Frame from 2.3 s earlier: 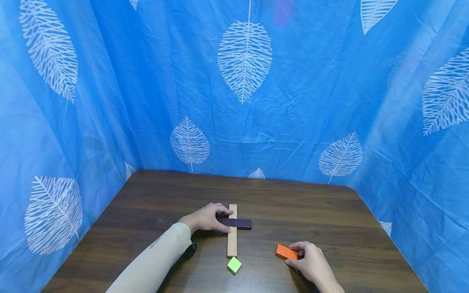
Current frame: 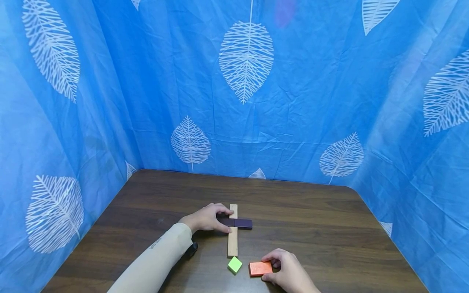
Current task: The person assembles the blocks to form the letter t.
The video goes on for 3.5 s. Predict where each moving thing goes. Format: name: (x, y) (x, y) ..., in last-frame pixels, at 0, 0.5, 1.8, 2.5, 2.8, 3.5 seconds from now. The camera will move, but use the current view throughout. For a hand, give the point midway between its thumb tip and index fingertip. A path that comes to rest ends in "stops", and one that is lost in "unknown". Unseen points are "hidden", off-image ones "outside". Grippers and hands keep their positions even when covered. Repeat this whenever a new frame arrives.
orange rectangular block: (261, 269) (254, 272) (250, 273) stops
right hand: (264, 273) (257, 275) (251, 276) (250, 279) stops

